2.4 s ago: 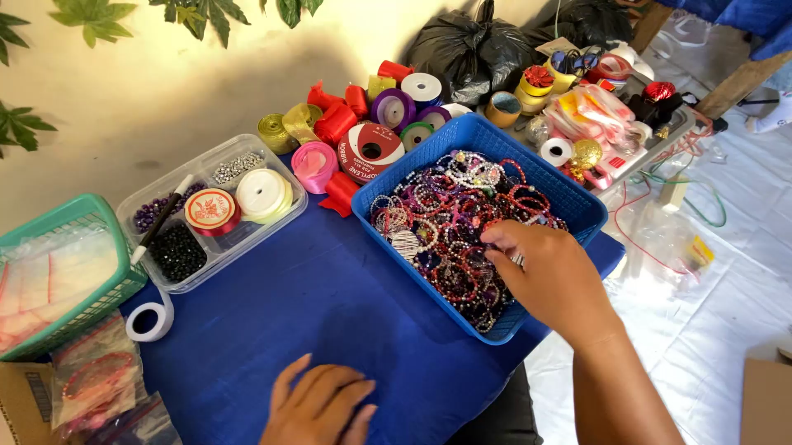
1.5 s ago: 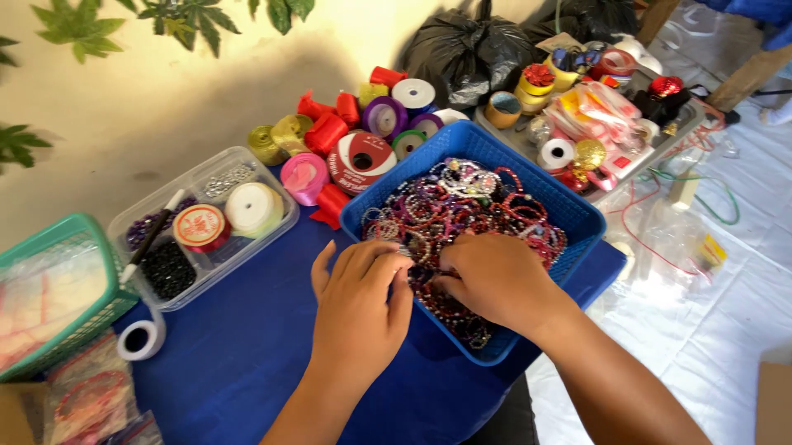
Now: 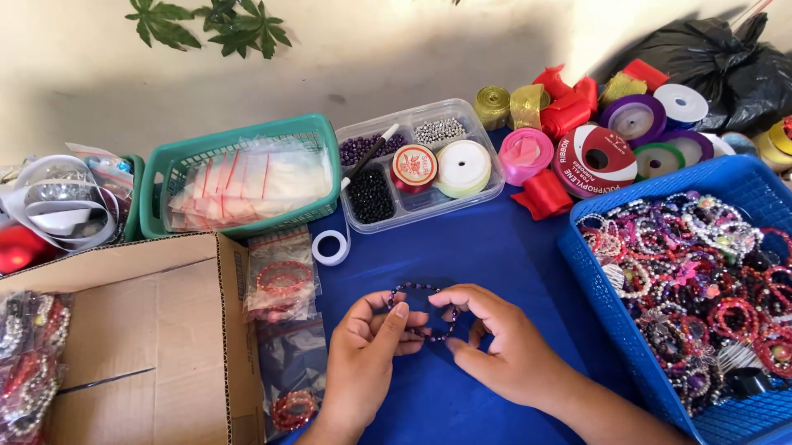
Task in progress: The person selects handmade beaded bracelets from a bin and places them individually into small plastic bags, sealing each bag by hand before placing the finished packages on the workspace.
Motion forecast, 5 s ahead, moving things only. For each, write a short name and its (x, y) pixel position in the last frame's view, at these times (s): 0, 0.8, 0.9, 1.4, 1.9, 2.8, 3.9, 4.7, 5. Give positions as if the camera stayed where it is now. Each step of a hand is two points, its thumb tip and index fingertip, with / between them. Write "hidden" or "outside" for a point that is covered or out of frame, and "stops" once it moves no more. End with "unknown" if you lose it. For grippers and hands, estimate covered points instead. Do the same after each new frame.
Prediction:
dark purple beaded bracelet: (423, 311) (419, 328) (415, 318) (432, 328) (431, 333) (417, 336) (428, 316) stops
left hand: (400, 309)/(406, 302) (407, 316)/(418, 305) (408, 316)/(419, 306) (434, 343)/(437, 327) (445, 351)/(423, 314) (443, 345)/(422, 336) (398, 313)/(383, 288) (414, 323)/(406, 314) (415, 323)/(406, 319)
right hand: (450, 345)/(435, 302) (439, 355)/(440, 331) (446, 335)/(441, 331) (453, 313)/(443, 296) (444, 325)/(436, 323) (437, 335)/(436, 334) (433, 316)/(434, 298) (454, 324)/(452, 307) (445, 327)/(446, 308)

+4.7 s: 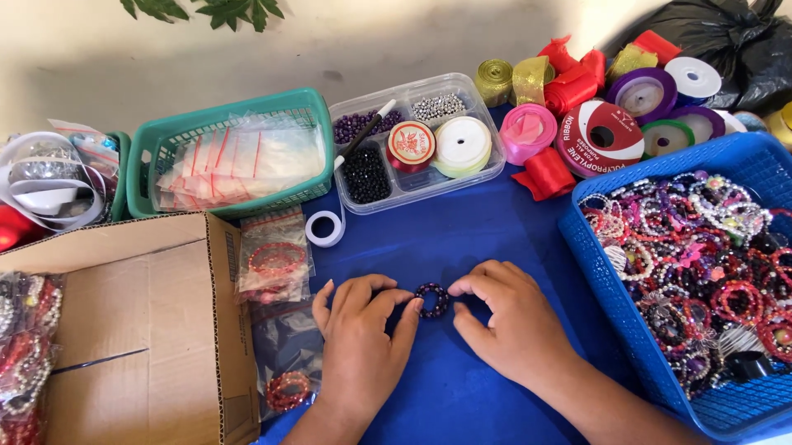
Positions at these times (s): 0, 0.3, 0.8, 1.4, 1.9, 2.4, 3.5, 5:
small clear zip bag: hidden hidden hidden hidden hidden (276, 157) (406, 296) (371, 276)
left hand: (417, 307)/(409, 298) (418, 308)/(409, 303) (412, 310)/(399, 303) (365, 285)/(355, 277) (373, 290)/(362, 285) (380, 291)/(371, 276) (384, 280)/(384, 276) (399, 287)/(396, 287)
right hand: (458, 309)/(456, 292) (449, 312)/(449, 293) (450, 305)/(449, 286) (315, 212)/(314, 191) (258, 174)/(252, 148) (252, 155)/(251, 150) (433, 264)/(424, 256) (408, 295)/(409, 292)

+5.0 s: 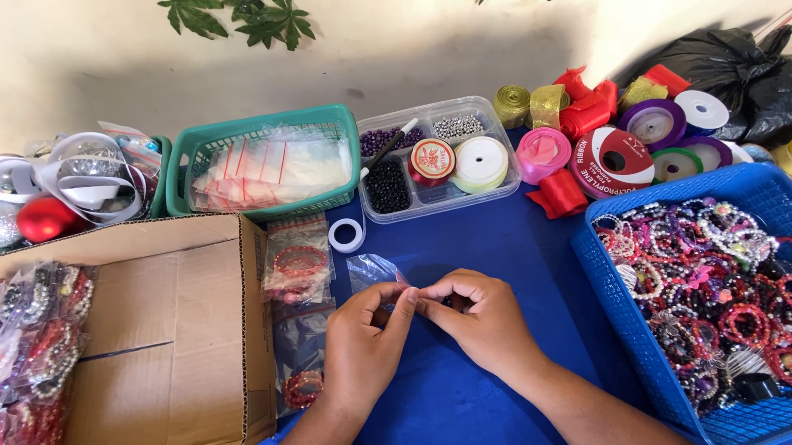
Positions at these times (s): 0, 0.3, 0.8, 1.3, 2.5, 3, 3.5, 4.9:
dark purple beaded bracelet: (438, 315) (438, 315) (438, 315) (438, 315) (438, 315) (448, 318) (475, 280) (421, 326)
small clear zip bag: (385, 282) (386, 280) (401, 297) (407, 311) (405, 315) (406, 331) (410, 326) (421, 324)
left hand: (413, 293)/(408, 294) (407, 293)/(408, 289) (416, 307)/(411, 311) (404, 294)/(393, 258) (430, 339)/(400, 272) (431, 370)/(401, 285) (431, 357)/(399, 281) (442, 355)/(409, 286)
right hand: (420, 303)/(421, 300) (421, 303)/(421, 299) (433, 291)/(431, 282) (433, 297)/(424, 289) (450, 291)/(443, 267) (446, 349)/(430, 296) (465, 299)/(474, 254) (460, 306)/(431, 263)

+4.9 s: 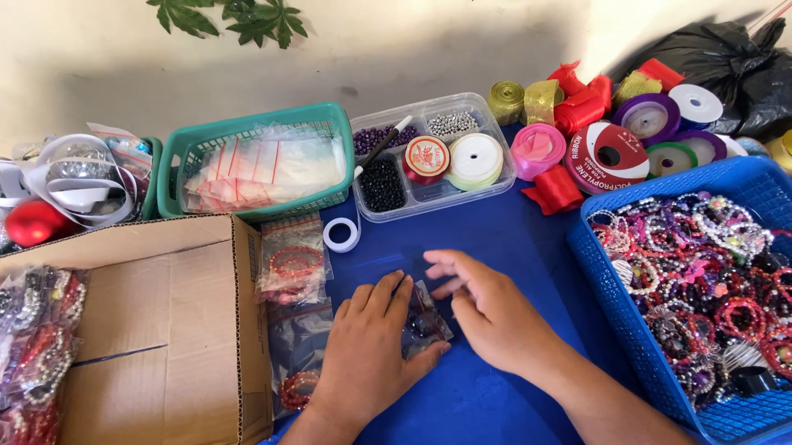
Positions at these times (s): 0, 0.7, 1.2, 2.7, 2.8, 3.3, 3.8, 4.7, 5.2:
dark purple beaded bracelet: (418, 323) (409, 316) hidden (399, 350) (400, 350) (406, 349) (407, 354) (409, 349) (408, 358)
left hand: (440, 352)/(405, 283) (432, 324)/(394, 267) (422, 313)/(426, 305) (402, 293)/(421, 298) (405, 295)/(421, 298) (414, 301)/(428, 303) (416, 303)/(431, 305) (406, 294)/(420, 295) (415, 301)/(427, 297)
right hand: (457, 302)/(428, 260) (438, 303)/(416, 259) (448, 294)/(423, 263) (443, 276)/(429, 266) (438, 280)/(426, 275) (439, 281)/(428, 270) (439, 279)/(437, 241) (439, 283)/(431, 283) (436, 317)/(426, 303)

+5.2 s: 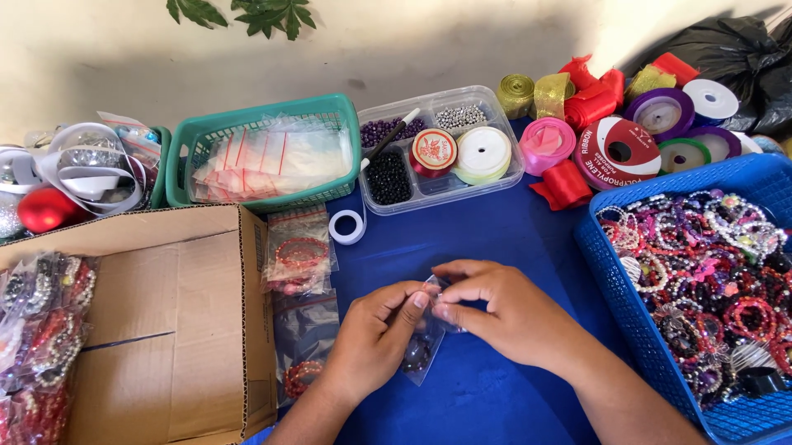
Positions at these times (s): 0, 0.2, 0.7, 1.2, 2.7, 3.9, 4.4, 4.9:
dark purple beaded bracelet: (415, 352) (418, 364) (427, 366) (416, 345) (420, 342) (429, 333) (447, 333) (452, 341)
small clear zip bag: (426, 331) (429, 344) (438, 340) (426, 317) (424, 314) (423, 305) (430, 309) (438, 311)
left hand: (423, 296)/(435, 292) (431, 303)/(445, 300) (451, 341)/(455, 304) (434, 317)/(431, 295) (431, 309)/(430, 285) (418, 317)/(420, 292) (413, 314)/(420, 290) (424, 326)/(417, 281)
right hand: (443, 312)/(434, 298) (438, 324)/(425, 313) (450, 318)/(445, 302) (460, 271)/(445, 279) (447, 278)/(433, 282) (435, 312)/(424, 279) (432, 310)/(423, 281) (437, 313)/(443, 264)

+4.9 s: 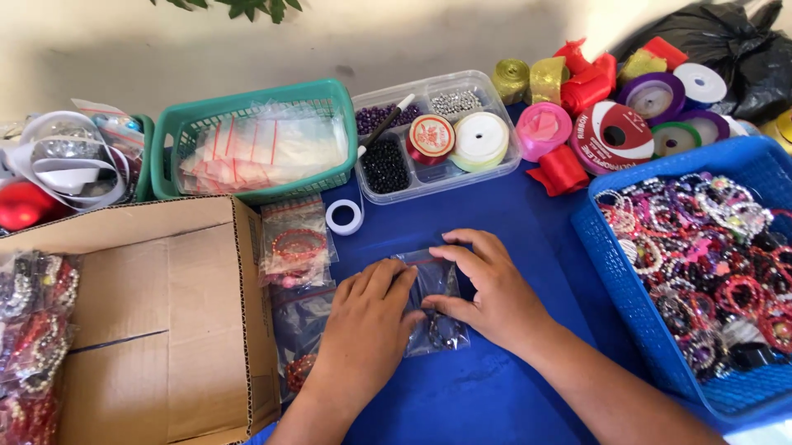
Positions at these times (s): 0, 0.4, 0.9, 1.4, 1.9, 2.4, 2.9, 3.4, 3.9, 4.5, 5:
small clear zip bag: (432, 300) (434, 305) (439, 318) (439, 313) (439, 321) (439, 328) (436, 334) (435, 332) (431, 322) stops
left hand: (419, 317)/(410, 271) (420, 315)/(408, 268) (427, 317)/(407, 274) (415, 296)/(400, 261) (419, 300)/(401, 262) (424, 310)/(414, 264) (426, 314)/(418, 268) (428, 317)/(425, 270) (416, 296)/(414, 267) stops
right hand: (430, 303)/(436, 253) (433, 305)/(434, 257) (439, 290)/(443, 255) (441, 281)/(438, 257) (443, 310)/(432, 277) (444, 297)/(442, 285) (449, 304)/(446, 291) (446, 316)/(450, 305) (450, 304)/(441, 287) (442, 310)/(451, 294) (440, 315)/(436, 299)

